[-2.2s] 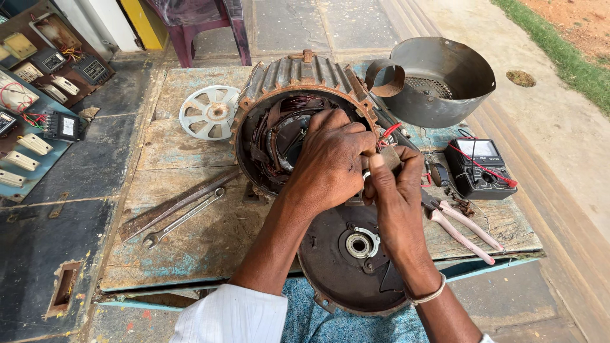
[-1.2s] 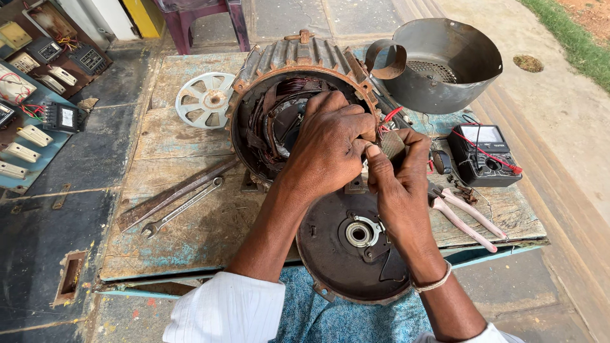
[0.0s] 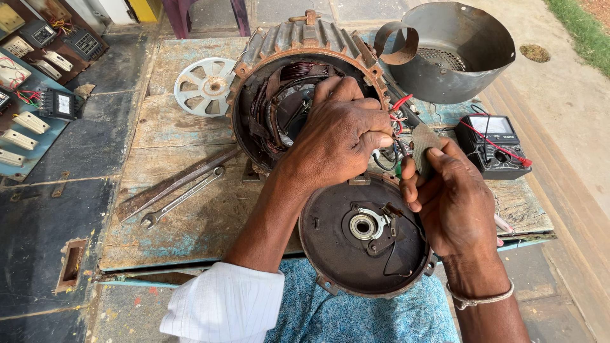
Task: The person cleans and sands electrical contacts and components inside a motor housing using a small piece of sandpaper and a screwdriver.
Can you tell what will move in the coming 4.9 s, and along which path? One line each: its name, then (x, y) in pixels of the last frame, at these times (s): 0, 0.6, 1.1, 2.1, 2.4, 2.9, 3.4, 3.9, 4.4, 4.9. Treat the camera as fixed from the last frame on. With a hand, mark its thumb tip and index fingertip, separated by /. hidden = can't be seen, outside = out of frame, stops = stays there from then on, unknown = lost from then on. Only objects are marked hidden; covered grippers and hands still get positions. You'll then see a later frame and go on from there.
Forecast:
small flat piece of sandpaper: (424, 145) (423, 143) (415, 116) (393, 116) (391, 120) (386, 128) (395, 124) (388, 129) (396, 127) (402, 136)
left hand: (388, 140)/(383, 141) (385, 137)/(387, 135) (387, 132)/(387, 126) (378, 125)/(380, 122) (377, 125)/(383, 123) (375, 125)/(379, 127) (377, 128)/(384, 126) (377, 129)/(384, 123) stops
right hand: (435, 153)/(417, 146) (438, 148)/(417, 143) (421, 130)/(426, 131) (386, 132)/(398, 137) (386, 138)/(397, 138) (378, 149)/(390, 147) (387, 144)/(397, 139) (379, 149)/(391, 147) (384, 147)/(395, 147) (391, 158)/(403, 162)

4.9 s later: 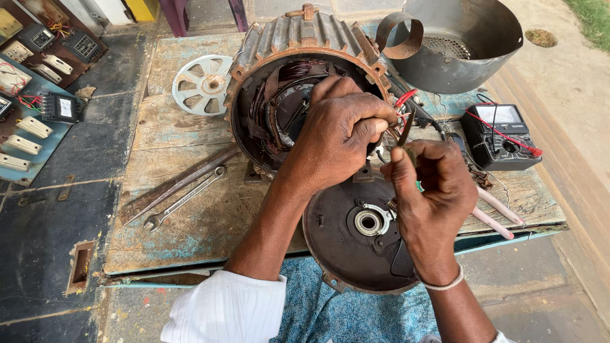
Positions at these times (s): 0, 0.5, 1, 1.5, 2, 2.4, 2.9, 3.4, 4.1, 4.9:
small flat piece of sandpaper: (406, 130) (418, 126) (411, 121) (406, 128) (402, 130) (407, 129) (404, 130) (419, 128) (405, 124) (404, 125)
left hand: (380, 120)/(392, 117) (389, 126)/(394, 121) (390, 130)/(389, 122) (390, 128)/(390, 123) (389, 133)/(391, 123) (387, 128)/(385, 132) (388, 132)/(382, 133) (387, 137)/(383, 134) (387, 133)/(382, 132) (388, 128)/(381, 132)
right hand: (395, 153)/(408, 157) (427, 137)/(421, 135) (417, 136)/(412, 121) (412, 141)/(403, 119) (410, 124)/(401, 117) (403, 143)/(397, 129) (395, 143)/(394, 131) (407, 138)/(412, 128) (397, 134)/(398, 128) (394, 140)/(396, 131)

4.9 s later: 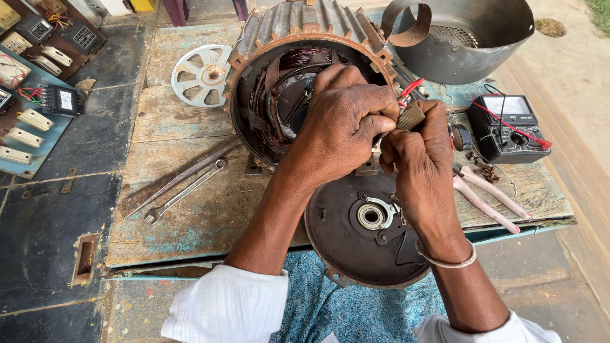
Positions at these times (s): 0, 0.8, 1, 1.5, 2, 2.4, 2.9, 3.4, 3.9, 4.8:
small flat piece of sandpaper: (411, 117) (411, 117) (430, 142) (410, 116) (433, 129) (403, 126) (410, 126) (421, 160) (402, 126) (412, 149)
left hand: (394, 121)/(387, 124) (389, 127)/(391, 125) (392, 123)/(390, 122) (390, 127)/(388, 124) (386, 125)/(390, 125) (380, 127)/(385, 122) (383, 127)/(388, 124) (386, 127)/(385, 129) (383, 134)/(382, 125) (382, 126)/(389, 125)
right hand: (400, 133)/(402, 123) (406, 130)/(400, 124) (428, 156)/(432, 147) (404, 130)/(406, 119) (417, 148)/(431, 130) (392, 133)/(397, 129) (398, 133)/(405, 126) (407, 174)/(416, 164) (393, 134)/(396, 130) (404, 157)/(403, 158)

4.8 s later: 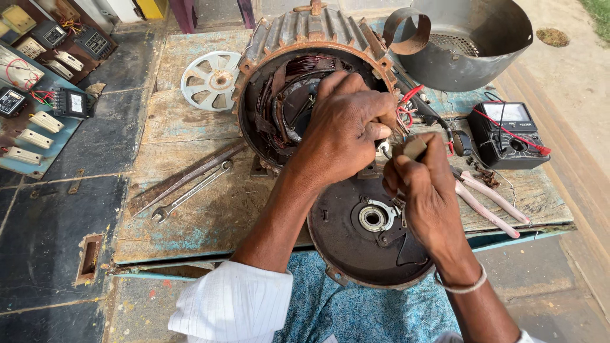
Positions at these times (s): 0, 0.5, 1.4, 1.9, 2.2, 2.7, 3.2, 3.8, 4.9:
small flat piece of sandpaper: (413, 149) (457, 173) (383, 187) (395, 174) (404, 165) (385, 152) (391, 163) (399, 155) (407, 156)
dark motor lead wire: hidden hidden hidden hidden (371, 154) (364, 145) (361, 134) (375, 150) (375, 148)
left hand: (385, 127)/(391, 125) (391, 126)/(425, 98) (286, 147)/(279, 136) (345, 160)/(341, 151) (354, 163)/(361, 146) (351, 151)/(367, 130) (325, 135)/(348, 115) (353, 147)/(373, 130) (359, 145)/(370, 140)
right hand: (405, 156)/(404, 157) (444, 185)/(449, 177) (372, 200)/(375, 190) (382, 185)/(384, 174) (394, 173)/(392, 167) (363, 152)/(370, 161) (391, 145)/(386, 156) (410, 135)/(395, 144) (383, 154)/(389, 156)

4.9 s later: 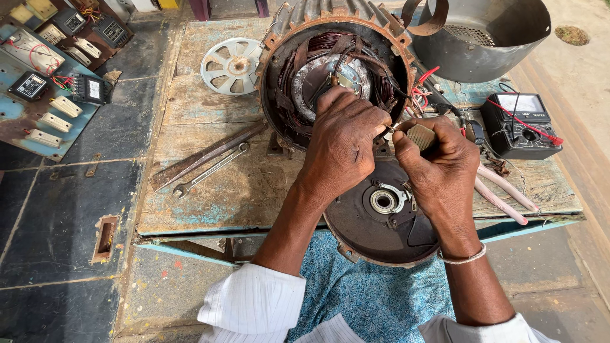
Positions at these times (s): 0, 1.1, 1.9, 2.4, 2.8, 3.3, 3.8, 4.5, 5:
small flat piece of sandpaper: (419, 137) (414, 162) (392, 125) (413, 140) (400, 130) (419, 154) (385, 133) (395, 161) (383, 140)
dark motor lead wire: (389, 129) (393, 134) (377, 125) (383, 132) (381, 136) (384, 134) (376, 136) (380, 141) (375, 140)
left hand: (373, 126)/(385, 121) (373, 131)/(386, 125) (370, 127)/(380, 109) (370, 128)/(375, 128) (364, 129)/(375, 129) (363, 130)/(377, 133) (365, 134)/(367, 137) (363, 138)/(369, 140) (365, 141)/(366, 138)
right hand: (396, 135)/(402, 137) (410, 143)/(408, 146) (386, 130)/(384, 130) (405, 149)/(408, 145) (389, 148)/(404, 124) (406, 157)/(417, 151) (374, 140)/(387, 129) (391, 168)/(391, 161) (377, 147)/(382, 130)

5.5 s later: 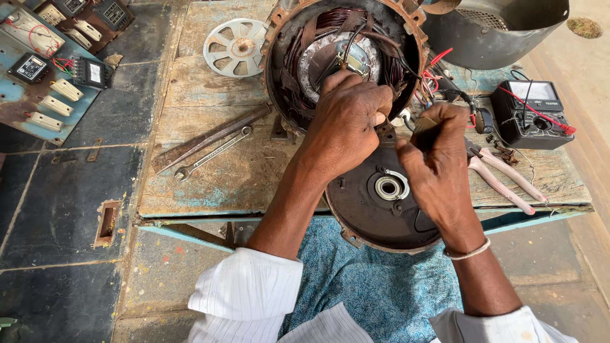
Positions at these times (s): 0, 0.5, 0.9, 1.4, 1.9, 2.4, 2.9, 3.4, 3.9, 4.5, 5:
small flat piece of sandpaper: (424, 126) (400, 123) (404, 121) (398, 115) (414, 118) (404, 130) (398, 113) (422, 128) (395, 121) (389, 136) (386, 129)
dark motor lead wire: (390, 123) (388, 124) (388, 121) (385, 117) (389, 118) (388, 119) (386, 116) (386, 117) (384, 119) (385, 114) (383, 113)
left hand: (368, 117)/(379, 120) (377, 115)/(378, 119) (377, 113)/(380, 115) (381, 113)/(379, 111) (373, 112)/(378, 116) (375, 111)/(382, 112) (382, 113)/(381, 113) (364, 112)/(379, 109) (374, 115)/(377, 116) (376, 116)/(381, 113) (369, 112)/(377, 111)
right hand: (404, 142)/(427, 121) (392, 130)/(399, 121) (388, 134)/(406, 121) (385, 118)/(395, 114) (403, 130)/(416, 110) (400, 135)/(402, 127) (383, 117)/(395, 110) (413, 135)/(420, 126) (387, 128)/(394, 120) (403, 115)/(383, 115) (399, 114)/(382, 112)

